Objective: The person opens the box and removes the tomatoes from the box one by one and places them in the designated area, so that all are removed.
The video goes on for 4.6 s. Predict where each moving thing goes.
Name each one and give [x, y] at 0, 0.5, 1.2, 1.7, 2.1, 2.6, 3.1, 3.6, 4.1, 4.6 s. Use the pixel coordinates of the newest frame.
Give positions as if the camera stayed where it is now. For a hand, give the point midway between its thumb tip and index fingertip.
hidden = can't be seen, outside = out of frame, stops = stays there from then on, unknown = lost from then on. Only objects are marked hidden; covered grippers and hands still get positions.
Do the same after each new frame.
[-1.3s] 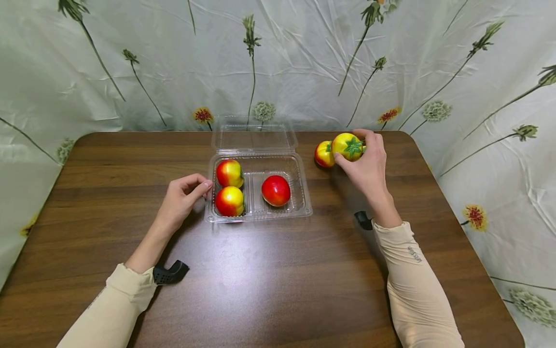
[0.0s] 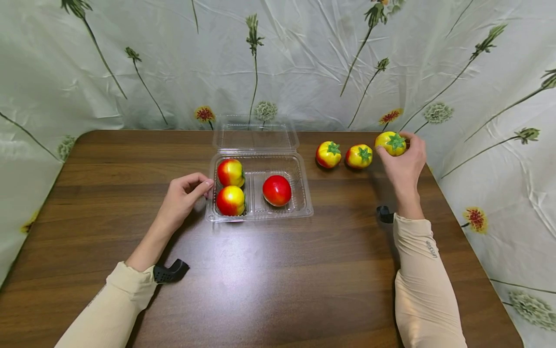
red and yellow tomato: [391, 145] [391, 152] [391, 156] stops
right hand: [390, 139] [390, 146] [390, 150] [395, 144] [395, 143] [385, 141] [368, 139] [350, 140] [337, 143] [326, 147]

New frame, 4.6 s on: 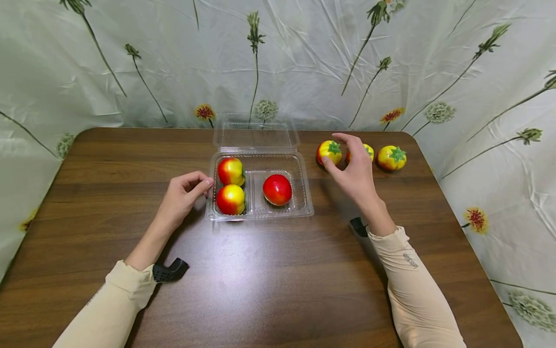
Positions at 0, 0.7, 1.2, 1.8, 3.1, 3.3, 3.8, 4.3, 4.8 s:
right hand: [327, 147] [317, 153] [311, 158] [295, 170] [271, 191] [270, 192] [267, 192] [265, 189] [263, 190]

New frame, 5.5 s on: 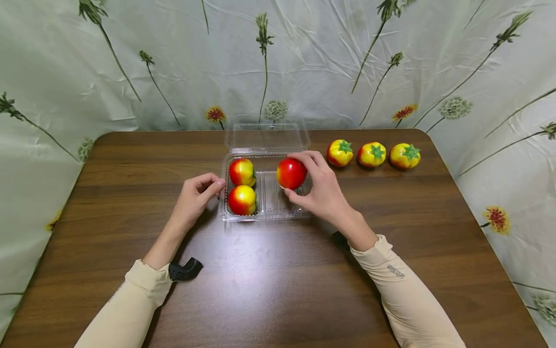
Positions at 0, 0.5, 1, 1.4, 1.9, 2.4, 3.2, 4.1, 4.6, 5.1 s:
red and yellow tomato: [291, 173] [310, 168] [334, 168] [340, 173] [342, 179] stops
right hand: [285, 173] [305, 167] [331, 166] [338, 171] [342, 178] [345, 180] [346, 179] [344, 172] [331, 170] [313, 170]

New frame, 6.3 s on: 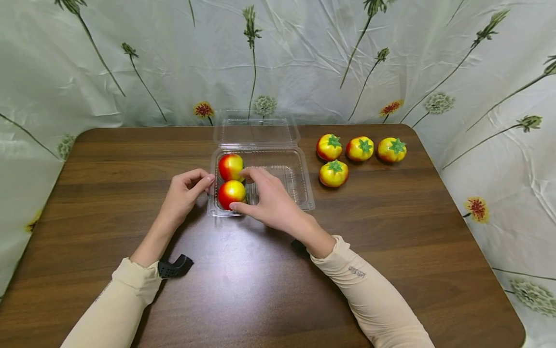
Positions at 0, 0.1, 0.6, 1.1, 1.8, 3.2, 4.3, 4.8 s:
red and yellow tomato: [232, 195] [232, 194] [231, 195] [231, 194] [232, 193] [268, 177] [326, 163] [349, 158]
right hand: [232, 190] [231, 192] [231, 194] [231, 193] [231, 191] [263, 176] [323, 162] [347, 156]

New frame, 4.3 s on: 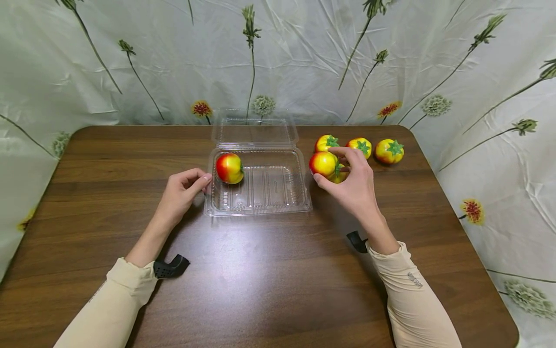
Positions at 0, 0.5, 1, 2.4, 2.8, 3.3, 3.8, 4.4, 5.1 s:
red and yellow tomato: [324, 164] [348, 159] [364, 164] [362, 171] stops
right hand: [322, 163] [345, 157] [360, 159] [361, 169] [363, 171] [362, 168] [357, 158] [336, 154] [303, 154]

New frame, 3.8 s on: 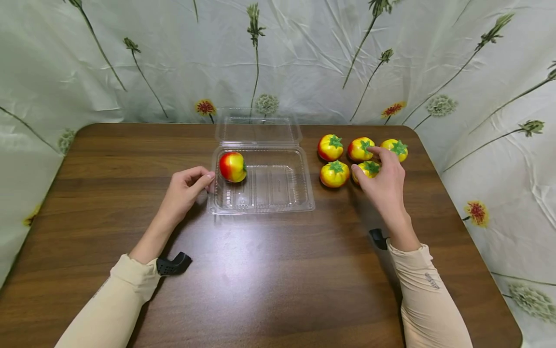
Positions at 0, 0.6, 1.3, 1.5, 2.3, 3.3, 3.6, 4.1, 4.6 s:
right hand: [361, 158] [339, 154] [307, 153] [296, 157] [259, 162] [234, 164] [232, 164] [230, 166] [229, 168]

